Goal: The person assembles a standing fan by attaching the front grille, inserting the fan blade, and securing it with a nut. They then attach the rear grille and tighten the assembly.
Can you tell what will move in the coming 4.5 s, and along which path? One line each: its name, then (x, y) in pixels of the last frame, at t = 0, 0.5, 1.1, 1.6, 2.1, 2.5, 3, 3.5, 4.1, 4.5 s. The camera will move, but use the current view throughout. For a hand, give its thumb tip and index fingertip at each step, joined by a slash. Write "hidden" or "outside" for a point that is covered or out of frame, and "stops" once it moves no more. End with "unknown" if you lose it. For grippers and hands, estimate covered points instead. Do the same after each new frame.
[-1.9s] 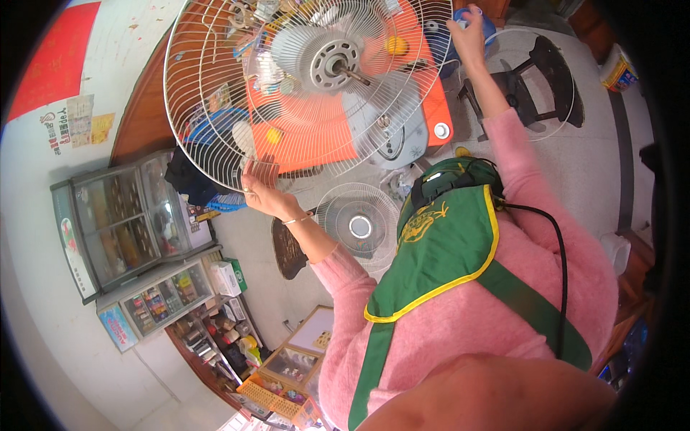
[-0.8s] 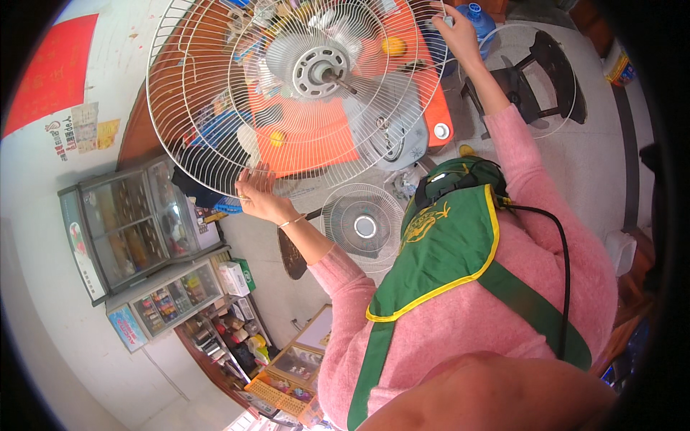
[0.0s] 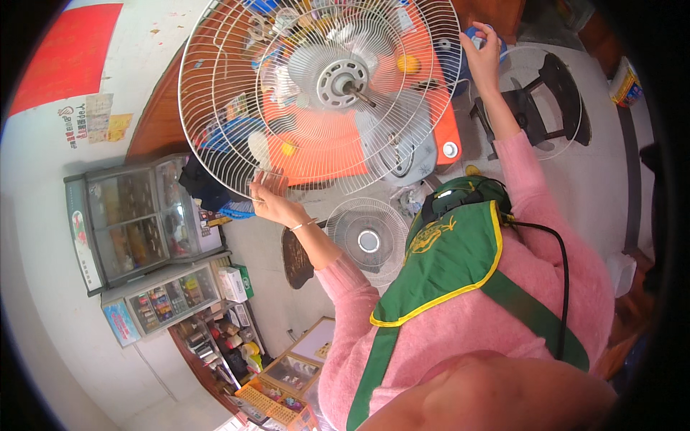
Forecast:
grey plastic lock nut: (477, 41) (443, 67) (376, 106) (371, 96) (356, 84) (354, 81) stops
right hand: (460, 34)/(475, 23) (432, 75)/(441, 48) (367, 121)/(370, 87) (359, 106)/(364, 78) (350, 96)/(350, 73) (345, 97)/(350, 70) (347, 96)/(358, 61) (349, 96)/(366, 62) (385, 115)/(381, 91) (397, 105)/(385, 81)

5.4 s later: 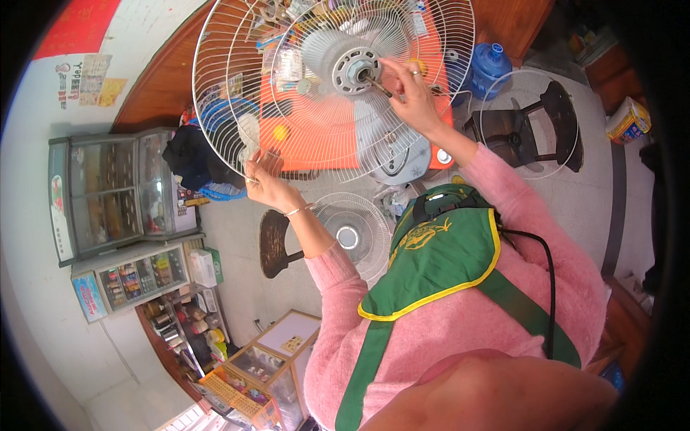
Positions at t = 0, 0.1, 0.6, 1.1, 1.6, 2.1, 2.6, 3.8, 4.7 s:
right hand: (397, 92)/(386, 72) (395, 94)/(381, 75) (395, 92)/(383, 70) (372, 84)/(362, 64) (369, 86)/(364, 62) (364, 83)/(368, 58) (364, 87)/(371, 57) (371, 85)/(358, 62) (364, 82)/(368, 60)

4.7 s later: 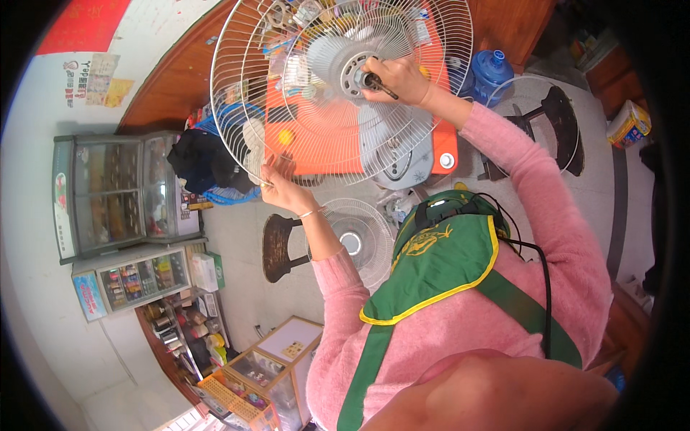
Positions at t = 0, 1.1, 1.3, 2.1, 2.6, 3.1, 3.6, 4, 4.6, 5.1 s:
white wire rear fan grille: (345, 77) (344, 76) (344, 76) (343, 76) (336, 82) (324, 107) (334, 98) (334, 92) (342, 94) (347, 112)
grey plastic lock nut: (367, 79) (370, 77) (369, 77) (369, 78) (357, 89) stops
grey fan body with motor and base: (381, 117) (381, 117) (381, 117) (381, 117) (381, 117) (381, 117) (381, 117) (381, 117) (355, 111) (350, 113)
left hand: (262, 166)/(274, 156) (262, 168)/(274, 158) (263, 167)/(273, 156) (263, 170)/(274, 159) (261, 173)/(268, 162) (270, 212)/(251, 221) (332, 146)/(344, 145) (292, 155)/(266, 157) (194, 196)/(215, 183) (211, 210)/(225, 191)
right hand: (366, 88)/(370, 67) (362, 90)/(376, 71) (371, 94)/(367, 67) (366, 85)/(371, 67) (386, 104)/(390, 68) (437, 143)/(431, 133) (439, 127)/(433, 119) (464, 49)/(467, 31) (452, 40)/(447, 37) (470, 58)/(462, 51)

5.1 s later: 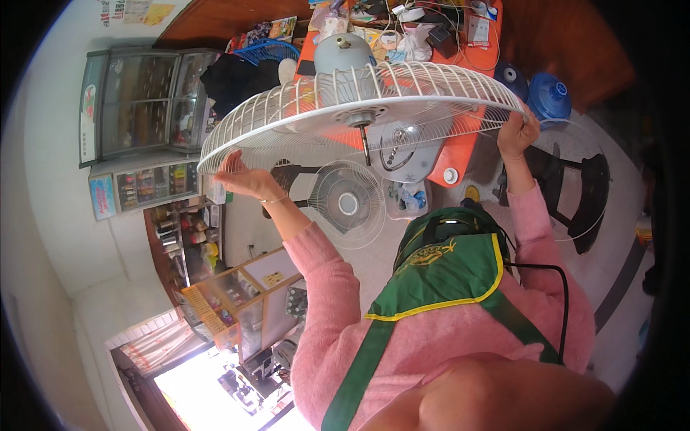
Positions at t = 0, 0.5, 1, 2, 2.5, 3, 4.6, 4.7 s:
white wire rear fan grille: (359, 113) (356, 100) (346, 99) (357, 109) stops
dark translucent three-blade fan propeller: (539, 184) (539, 184) (539, 184) (540, 185) (534, 185) (545, 186) (450, 309) (431, 317)
grey fan body with motor and base: (372, 102) (377, 107) (377, 107) (392, 108) stops
left hand: (214, 179)/(232, 157) (214, 163)/(233, 142) (215, 165)/(225, 144) (412, 220)/(413, 219) (406, 232)/(403, 234) (407, 228)/(406, 230) (430, 285)/(435, 278) (428, 293)/(437, 285)
right hand: (513, 103)/(508, 91) (507, 101)/(505, 85) (589, 126)/(590, 109) (535, 196)/(544, 195) (523, 190)/(538, 191) (535, 190)/(550, 191) (506, 301)/(446, 277) (497, 304)/(437, 279)

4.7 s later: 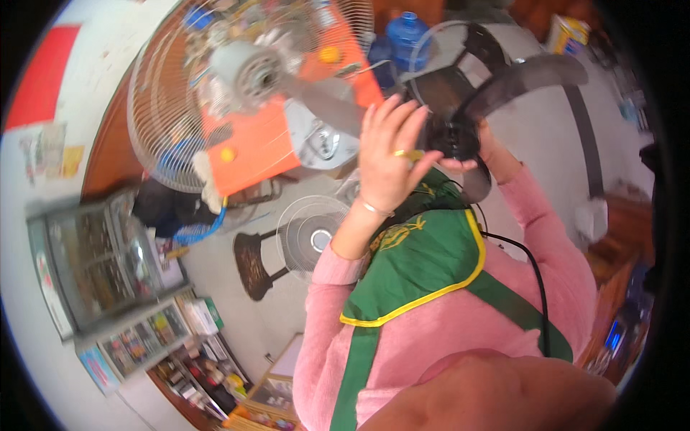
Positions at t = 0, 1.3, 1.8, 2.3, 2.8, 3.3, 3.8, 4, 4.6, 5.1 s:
dark translucent three-blade fan propeller: (451, 136) (333, 149) (323, 148) (293, 226) (293, 250) (271, 209) (288, 215) (297, 232) (328, 186) (336, 146)
left hand: (433, 155)/(423, 111) (308, 151)/(310, 149) (316, 152)/(265, 145) (317, 280)/(298, 307) (306, 263)/(263, 292) (293, 220)/(250, 252) (335, 216)/(312, 221) (373, 218)/(359, 210) (324, 196)/(270, 201) (317, 138)/(301, 133)
right hand: (487, 105)/(430, 148) (340, 131)/(327, 112) (332, 142)/(325, 124) (286, 211)/(285, 211) (278, 238)/(286, 241) (264, 210)/(275, 239) (281, 208)/(291, 202) (289, 223)/(296, 212) (330, 181)/(315, 160) (340, 126)/(330, 106)

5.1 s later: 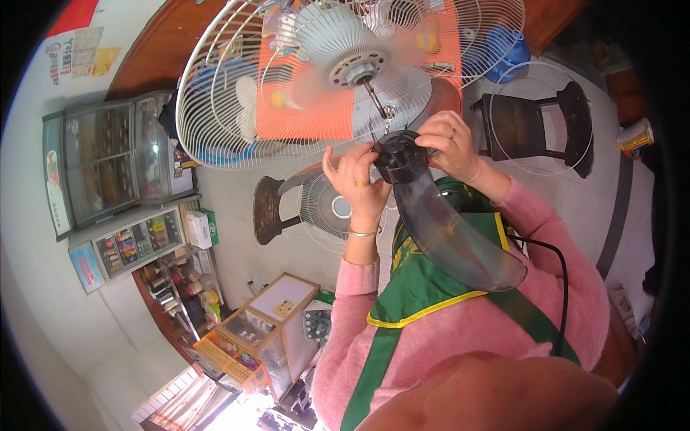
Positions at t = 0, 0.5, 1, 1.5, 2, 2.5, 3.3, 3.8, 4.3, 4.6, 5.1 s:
white wire rear fan grille: (349, 67) (349, 67) (349, 67) (349, 67) (349, 67) (349, 67) (349, 67) (349, 67) (368, 82) (373, 96) (367, 86)
dark translucent three-blade fan propeller: (400, 157) (396, 141) (387, 138) (384, 134) (385, 125) (375, 117) (380, 119) (384, 133) (392, 135) (390, 136) (384, 134)
left hand: (388, 158)/(375, 152) (390, 142)/(371, 136) (389, 140)/(363, 128) (394, 142)/(362, 119) (388, 134)/(355, 111) (388, 126)/(353, 100) (385, 141)/(358, 113) (385, 149)/(362, 129) (397, 135)/(359, 126) (394, 133)/(363, 116) (394, 152)/(372, 114)
right hand: (418, 155)/(419, 137) (416, 145)/(413, 116) (417, 143)/(404, 110) (420, 138)/(409, 122) (416, 130)/(414, 109) (403, 123)/(402, 106) (411, 126)/(407, 108) (444, 131)/(430, 123) (471, 5)/outside (482, 1)/outside (484, 4)/outside

